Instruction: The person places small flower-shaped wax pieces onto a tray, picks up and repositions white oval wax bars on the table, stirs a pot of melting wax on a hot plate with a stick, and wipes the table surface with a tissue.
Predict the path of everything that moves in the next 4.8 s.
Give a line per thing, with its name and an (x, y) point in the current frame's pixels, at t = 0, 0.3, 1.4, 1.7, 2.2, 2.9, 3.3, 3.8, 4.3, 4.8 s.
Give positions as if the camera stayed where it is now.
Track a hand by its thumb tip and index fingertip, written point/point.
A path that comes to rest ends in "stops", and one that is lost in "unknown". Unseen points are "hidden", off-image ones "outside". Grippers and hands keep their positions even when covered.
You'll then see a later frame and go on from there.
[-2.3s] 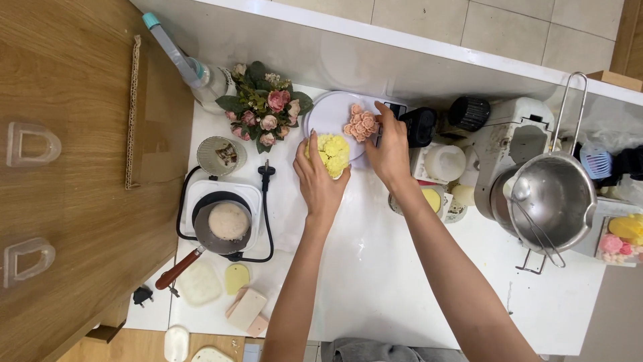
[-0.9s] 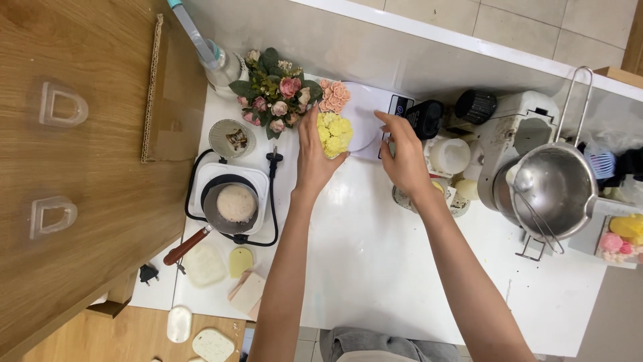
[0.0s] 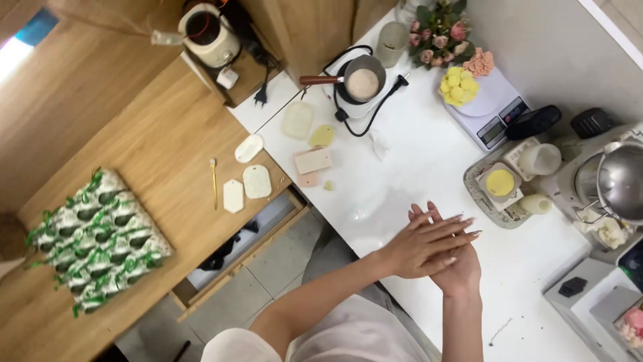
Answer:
white rectangular wax bar: (313, 160) (313, 160) (447, 128) (475, 89) (488, 64) (536, 15) (536, 15) hidden hidden hidden
peach rectangular wax bar: hidden hidden (299, 161) (303, 157) (340, 149) (427, 130) (454, 139) (495, 88) (486, 100) (486, 100)
white oval wax bar: (248, 148) (248, 148) (248, 148) (248, 148) (248, 148) (248, 148) (248, 148) (248, 148) (248, 148) (235, 177)
left hand: (452, 255)/(471, 231) (323, 233)/(315, 213) (308, 177)/(290, 148) (304, 170)/(294, 142) (352, 148)/(343, 128) (433, 125)/(419, 120) (443, 138)/(423, 125) (340, 200)/(333, 191) (315, 220)/(311, 212) (258, 239)/(257, 231)
right hand: (459, 222)/(428, 203) (346, 226)/(353, 203) (424, 138)/(468, 130) (462, 105)/(505, 87) (473, 85)/(514, 69) (418, 152)/(445, 126) (442, 153)/(453, 147) (481, 106)/(501, 105) (322, 183)/(320, 160) (237, 176)/(218, 165)

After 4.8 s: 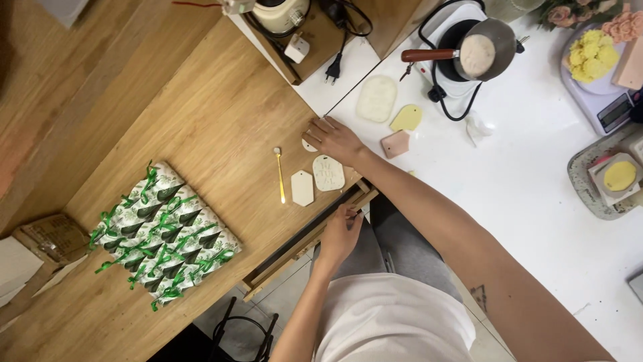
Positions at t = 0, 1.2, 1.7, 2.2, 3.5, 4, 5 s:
white oval wax bar: (310, 143) (598, 112) outside outside hidden hidden hidden
white hexagonal wax bar: (302, 188) (289, 201) (382, 180) (547, 132) outside outside (630, 79)
left hand: (358, 217)/(353, 208) (292, 199)/(265, 193) (385, 171)/(372, 160) (572, 144)/(547, 106) (536, 165)/(535, 115) (460, 194)/(452, 157) (307, 187)/(304, 186)
right hand: (323, 143)/(303, 130) (610, 119)/(620, 108) (637, 63)/outside outside/(640, 90) (642, 72)/outside outside (333, 185)/(337, 175)

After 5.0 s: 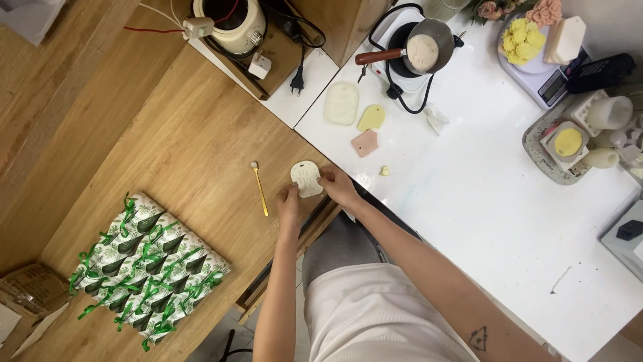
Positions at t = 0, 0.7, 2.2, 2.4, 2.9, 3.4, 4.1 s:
peach rectangular wax bar: (552, 42) (552, 42) hidden hidden hidden (564, 27) (547, 72)
speckled white wax tablet: (306, 178) (337, 176) (577, 23) (580, 22) (584, 24) (588, 25) (575, 66)
left hand: (294, 186)/(291, 186) (293, 178)/(307, 173) (423, 128)/(428, 132) (420, 126)/(425, 130) (413, 130)/(418, 136) (427, 126)/(428, 133) (511, 101)/(510, 108)
right hand: (318, 179)/(322, 170) (349, 186)/(348, 173) (595, 23)/(603, 19) (579, 22)/(611, 17) (563, 39)/(627, 9) (563, 40)/(619, 17) (547, 79)/(593, 64)

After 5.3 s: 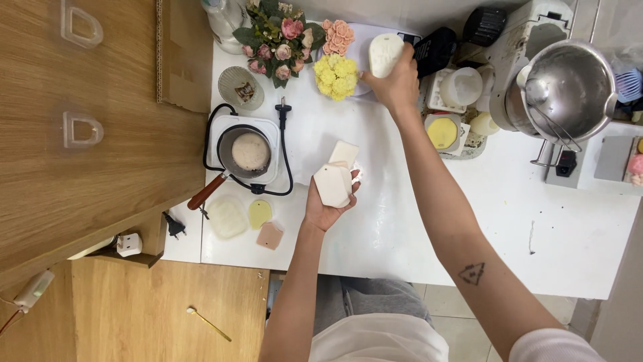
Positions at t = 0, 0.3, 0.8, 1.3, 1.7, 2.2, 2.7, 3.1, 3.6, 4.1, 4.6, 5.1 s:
white rectangular wax bar: (343, 157) (351, 156) (368, 171) (368, 188) (368, 190) (356, 193) (351, 197) (371, 87) (356, 75) hidden hidden hidden
peach rectangular wax bar: (340, 168) (345, 167) (366, 181) (372, 190) (372, 193) (360, 194) (356, 198) (376, 87) (361, 74) (353, 80) stops
white oval wax bar: hidden hidden hidden (376, 193) (376, 196) (365, 195) (360, 199) (380, 86) hidden hidden hidden hidden
white hexagonal wax bar: (333, 186) (337, 186) (365, 201) (381, 195) (380, 198) (370, 197) (368, 200) (385, 85) (367, 69) (363, 78) stops
speckled white wax tablet: (386, 54) (369, 52) (371, 64) (371, 64) (371, 64) (371, 64) (371, 64) (371, 64) hidden hidden hidden hidden
small pink wax tag: (269, 235) (269, 235) (269, 235) (269, 235) (269, 235) (269, 235) (269, 235) (269, 235) (269, 235) (269, 235) (258, 241) (330, 191)
left hand: (320, 169)/(346, 165) (326, 169)/(352, 162) (352, 183)/(368, 176) (363, 183)/(384, 185) (370, 190)/(382, 195) (369, 198)/(375, 203) (364, 196)/(370, 198) (345, 196)/(353, 190) (312, 264)/(319, 254) (295, 301)/(302, 294) (279, 328)/(288, 319) (276, 305)/(285, 296)
right hand: (360, 75)/(407, 42) (368, 45)/(395, 24) (363, 181)/(364, 148) (372, 223)/(372, 159) (364, 227)/(370, 162) (359, 228)/(358, 166) (355, 233)/(346, 170) (384, 119)/(381, 53) (386, 97)/(356, 41) (261, 294)/(270, 253) (253, 278)/(251, 258) (331, 207)/(334, 189)

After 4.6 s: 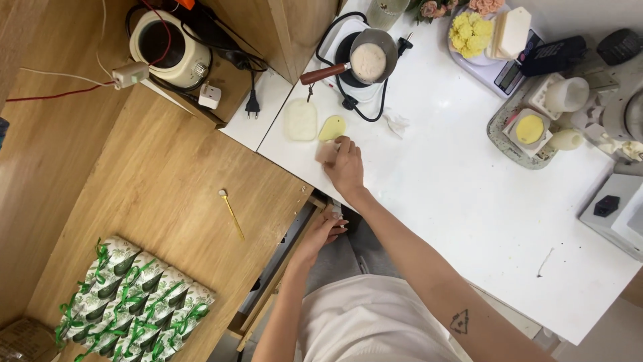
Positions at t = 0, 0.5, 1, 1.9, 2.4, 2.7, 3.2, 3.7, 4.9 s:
small pink wax tag: (327, 152) (431, 119) (517, 20) (535, 21) (535, 21) hidden hidden hidden hidden
yellow wax tag: (333, 127) (333, 127) (333, 127) (331, 135) (383, 139) (528, 18) (531, 12) stops
tiny yellow wax heart: (356, 181) (356, 181) (356, 181) (356, 181) (356, 181) (356, 181) (356, 181) (365, 185) (534, 13)
left hand: (335, 215)/(340, 216) (344, 192)/(347, 195) (365, 161)/(369, 163) (321, 199)/(328, 197) (323, 187)/(328, 185) (339, 171)/(343, 169) (349, 170)/(351, 169) (355, 183)/(357, 178) (339, 118)/(305, 96)
right hand: (326, 166)/(338, 144) (443, 117)/(450, 105) (527, 13)/(534, 15) (346, 139)/(327, 115) (382, 152)/(393, 127) (514, 25)/(542, 14) (411, 139)/(413, 124) (375, 182)/(377, 177) (579, 7)/(576, 6)

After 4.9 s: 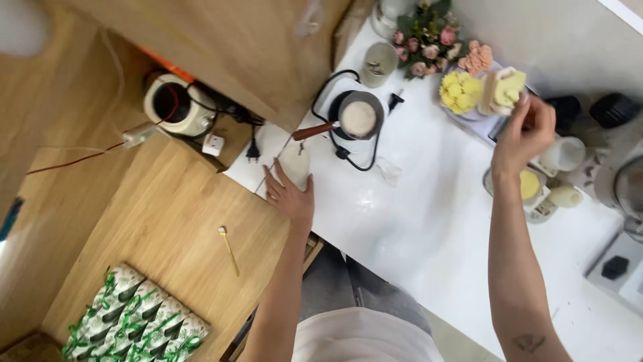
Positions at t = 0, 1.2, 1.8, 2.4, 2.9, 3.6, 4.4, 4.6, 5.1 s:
translucent silicone mold: (294, 164) outside hidden hidden hidden hidden hidden hidden hidden
gold stirring spoon: (230, 251) (128, 297) (194, 247) (217, 253) (342, 234) (563, 195) (323, 152) stops
left hand: (312, 178)/(277, 161) (63, 357)/(66, 343) (191, 268)/(175, 264) (209, 260)/(200, 259) (339, 237)/(336, 232) (284, 149)/(279, 136) (276, 149)/(267, 137) (281, 155)/(265, 129) (324, 243)/(312, 224)
right hand: (522, 102)/(521, 100) outside (212, 312)/(211, 303) (329, 319)/(321, 302) (344, 263)/(336, 268) (532, 206)/(509, 217) (369, 115)/(376, 108) (383, 139)/(386, 139) (364, 144)/(370, 144)

